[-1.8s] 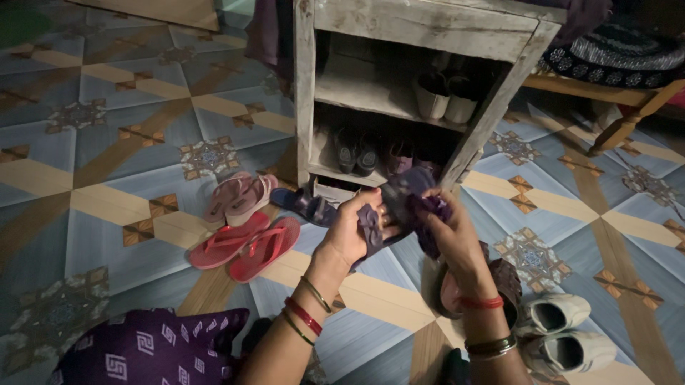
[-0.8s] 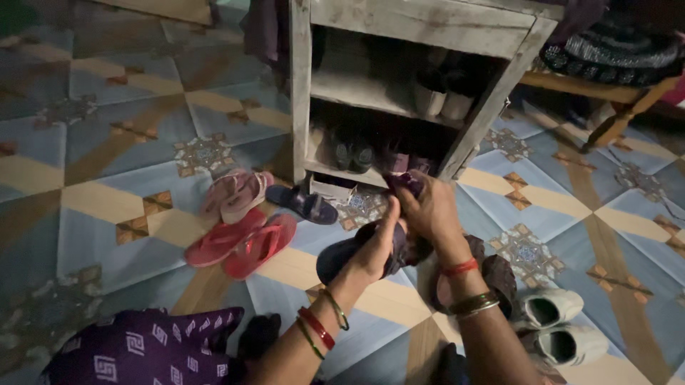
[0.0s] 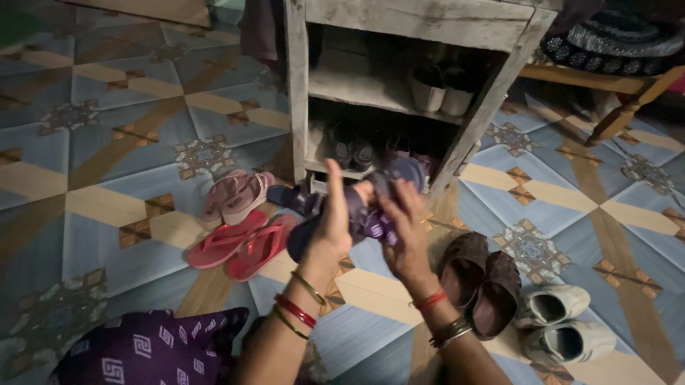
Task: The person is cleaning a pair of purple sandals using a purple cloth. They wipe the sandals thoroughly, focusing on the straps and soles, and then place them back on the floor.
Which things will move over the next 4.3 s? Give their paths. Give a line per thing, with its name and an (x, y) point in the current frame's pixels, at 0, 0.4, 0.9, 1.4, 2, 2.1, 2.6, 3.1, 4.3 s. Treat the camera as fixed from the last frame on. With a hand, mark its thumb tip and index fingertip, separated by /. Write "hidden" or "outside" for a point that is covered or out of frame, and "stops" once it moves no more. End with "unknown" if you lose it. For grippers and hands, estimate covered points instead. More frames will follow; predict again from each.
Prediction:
purple strapped sandal: (359, 210) (364, 212) (361, 216) (363, 188) (388, 202) (394, 211) (377, 240) (370, 242) (370, 199)
purple patterned cloth: (380, 225) (420, 187) (416, 186) (398, 215) (410, 198) (427, 197) (399, 210) (403, 216) (360, 207)
left hand: (326, 163)/(397, 183) (360, 170)/(388, 201) (364, 177)/(398, 201) (315, 170)/(372, 161) (411, 206)/(415, 206) (387, 186)/(390, 195) (366, 186)/(359, 191) (367, 218)/(357, 216) (334, 151)/(348, 122)
right hand: (391, 221)/(384, 195) (415, 198)/(418, 174) (426, 200)/(413, 176) (386, 210)/(398, 199) (401, 207)/(408, 182) (417, 210)/(415, 183) (398, 225)/(386, 199) (393, 214)/(404, 200) (369, 225)/(364, 199)

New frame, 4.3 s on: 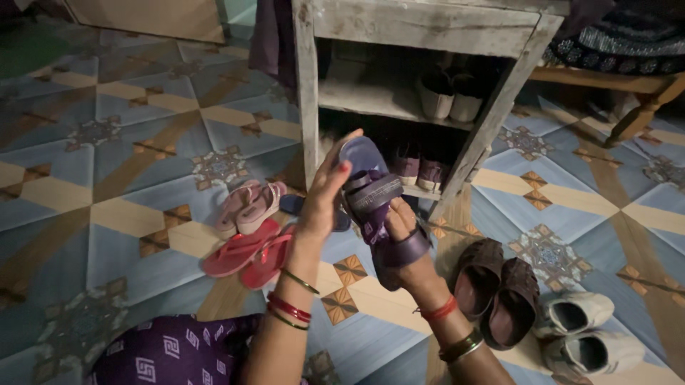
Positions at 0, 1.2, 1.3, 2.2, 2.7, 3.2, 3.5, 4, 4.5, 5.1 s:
purple strapped sandal: (380, 209) (379, 217) (376, 218) (372, 220) (368, 217) (308, 191) (356, 208) (361, 202) (363, 206) (340, 193)
purple patterned cloth: (370, 217) (382, 183) (376, 189) (367, 212) (360, 211) (338, 242) (358, 204) (363, 206) (363, 205) (388, 233)
left hand: (344, 163)/(357, 134) (357, 192)/(379, 191) (352, 188)/(383, 196) (343, 188)/(369, 194) (339, 186)/(387, 189) (266, 166)/(311, 153) (321, 179)/(367, 178) (331, 182)/(372, 175) (335, 179)/(362, 178) (303, 172)/(355, 156)
right hand: (380, 235)/(374, 209) (381, 216)/(381, 190) (373, 214)/(375, 189) (364, 237)/(370, 205) (368, 238)/(362, 199) (346, 272)/(344, 244) (368, 244)/(366, 210) (368, 244)/(361, 221) (380, 240)/(373, 209) (374, 238)/(388, 218)

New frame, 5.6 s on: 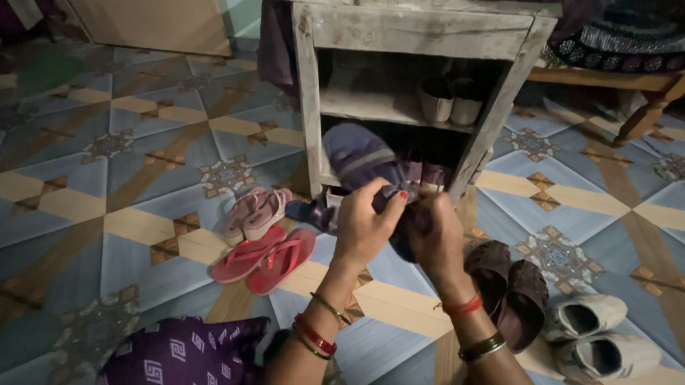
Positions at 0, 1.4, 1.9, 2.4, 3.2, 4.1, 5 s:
purple strapped sandal: (372, 180) (341, 215) (340, 209) (364, 215) (380, 212) (379, 213) (372, 183)
purple patterned cloth: (418, 217) (395, 207) (385, 224) (421, 211) (403, 215) (434, 225) (413, 225)
left hand: (404, 192)/(395, 196) (374, 189)/(396, 192) (369, 173)/(378, 192) (354, 184)/(368, 181) (358, 191)/(370, 186) (389, 191)/(377, 208) (384, 204)/(377, 149)
right hand: (413, 212)/(422, 206) (399, 211)/(395, 195) (388, 230)/(383, 217) (420, 210)/(418, 201) (398, 227)/(397, 214) (426, 217)/(428, 209) (400, 224)/(415, 223)

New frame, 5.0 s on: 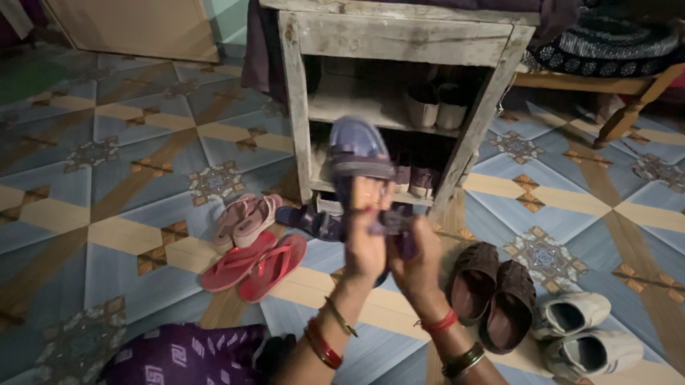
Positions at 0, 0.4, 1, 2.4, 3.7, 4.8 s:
purple strapped sandal: (362, 192) (375, 204) (375, 217) (376, 217) (358, 219) (364, 240)
purple patterned cloth: (402, 233) (446, 207) (394, 225) (416, 199) (420, 206) (390, 231)
left hand: (374, 213)/(366, 159) (350, 202)/(383, 178) (337, 190)/(396, 186) (345, 190)/(392, 200) (384, 206)/(401, 214) (412, 258)/(408, 236)
right hand: (390, 233)/(404, 232) (438, 199)/(445, 195) (402, 231)/(400, 215) (426, 200)/(430, 198) (424, 212)/(421, 193) (408, 229)/(384, 214)

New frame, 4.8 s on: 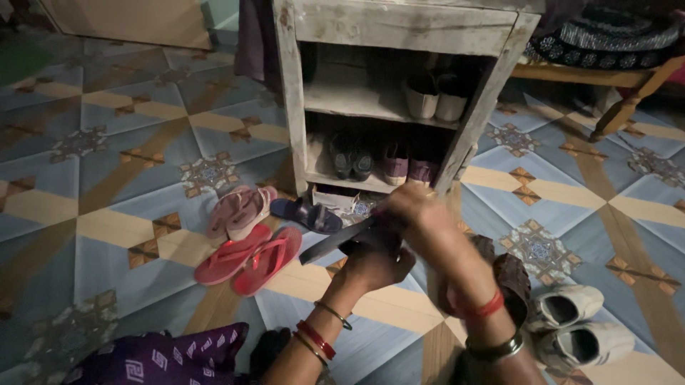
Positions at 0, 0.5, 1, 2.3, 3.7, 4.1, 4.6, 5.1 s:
purple strapped sandal: (362, 233) (374, 211) (366, 201) (362, 214) (373, 207) (344, 198) (337, 192) (352, 197)
purple patterned cloth: (390, 225) (464, 190) (406, 203) (387, 220) (372, 215) (401, 218) (354, 248) (411, 194)
left hand: (410, 251)/(406, 228) (368, 212)/(386, 187) (331, 190)/(367, 173) (318, 186)/(388, 183) (307, 186)/(393, 186) (267, 186)/(345, 157) (264, 190)/(337, 154) (283, 188)/(350, 157)
right hand: (408, 223)/(384, 207) (482, 174)/(482, 166) (404, 192)/(406, 184) (384, 226)/(386, 217) (359, 229)/(360, 216) (400, 213)/(400, 202) (352, 256)/(350, 245) (413, 188)/(418, 183)

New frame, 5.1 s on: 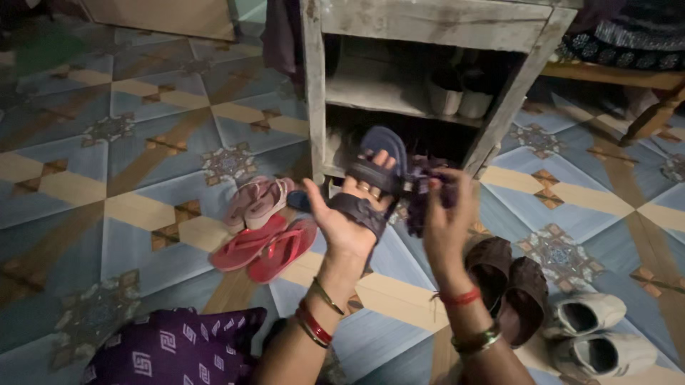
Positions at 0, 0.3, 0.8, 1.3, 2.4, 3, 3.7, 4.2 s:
purple strapped sandal: (369, 192) (359, 187) (372, 219) (386, 219) (406, 94) (408, 87) (403, 94) (403, 94)
purple patterned cloth: (428, 192) (389, 238) (398, 279) (390, 304) (390, 304) (390, 304) (390, 304) (395, 301)
left hand: (302, 180)/(369, 152) (293, 178)/(354, 148) (332, 209)/(369, 195) (358, 210)/(384, 204) (403, 100)/(395, 93) (404, 109)/(402, 99) (395, 201)/(394, 196) (384, 285)/(383, 285)
right hand: (432, 186)/(437, 181) (386, 220)/(390, 223) (387, 260)/(390, 248) (392, 254)/(395, 250) (419, 95)/(427, 89) (411, 109)/(416, 102) (400, 204)/(401, 202) (377, 302)/(381, 279)

